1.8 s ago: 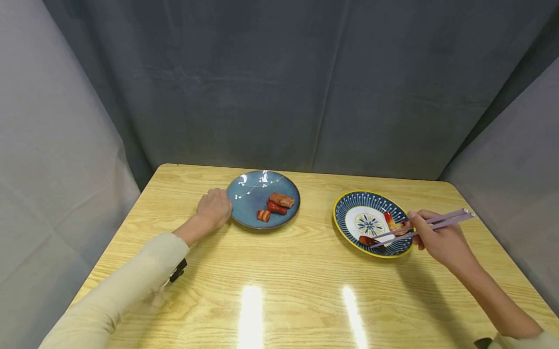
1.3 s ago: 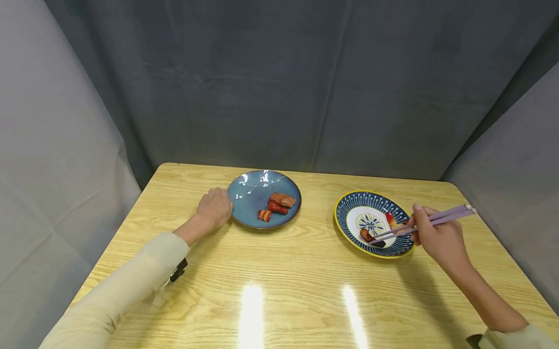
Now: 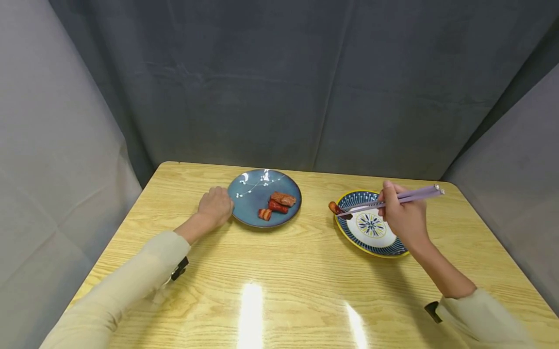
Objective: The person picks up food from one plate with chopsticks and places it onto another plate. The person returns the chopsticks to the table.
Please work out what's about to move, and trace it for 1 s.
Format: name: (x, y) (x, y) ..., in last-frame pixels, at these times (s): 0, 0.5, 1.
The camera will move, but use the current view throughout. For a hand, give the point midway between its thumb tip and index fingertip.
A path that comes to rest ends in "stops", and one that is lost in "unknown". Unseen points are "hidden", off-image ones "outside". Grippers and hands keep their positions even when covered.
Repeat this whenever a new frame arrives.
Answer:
pair of purple chopsticks: (390, 201) (375, 192) hidden
dark brown piece of meat: (340, 210) (328, 203) hidden
right hand: (387, 192) (373, 184) unknown

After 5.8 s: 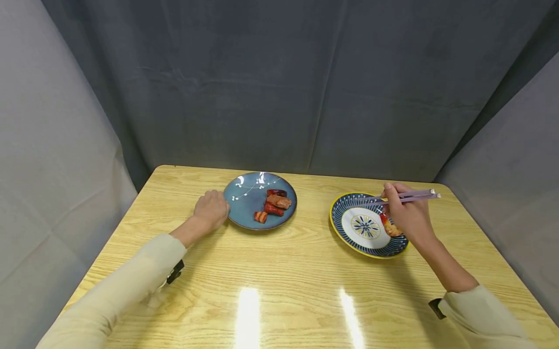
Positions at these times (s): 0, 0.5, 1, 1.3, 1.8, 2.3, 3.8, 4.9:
pair of purple chopsticks: (396, 199) (405, 207) (419, 214) (424, 216) (431, 215) (428, 215) (400, 196) (356, 182)
shrimp with red tail: (391, 228) (391, 228) (391, 228) (391, 228) (391, 228) (390, 227) (356, 208) (315, 196)
right hand: (389, 192) (401, 199) (415, 204) (419, 207) (425, 207) (422, 209) (395, 188) (354, 174)

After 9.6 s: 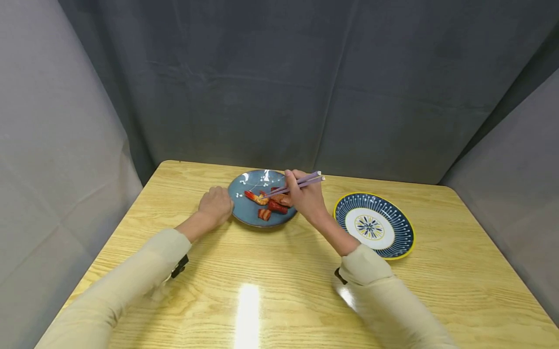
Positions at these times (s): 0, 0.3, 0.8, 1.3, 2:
pair of purple chopsticks: (294, 185) (307, 185) (332, 190) (341, 203) hidden
right hand: (295, 180) (307, 179) (331, 184) (339, 199) unknown

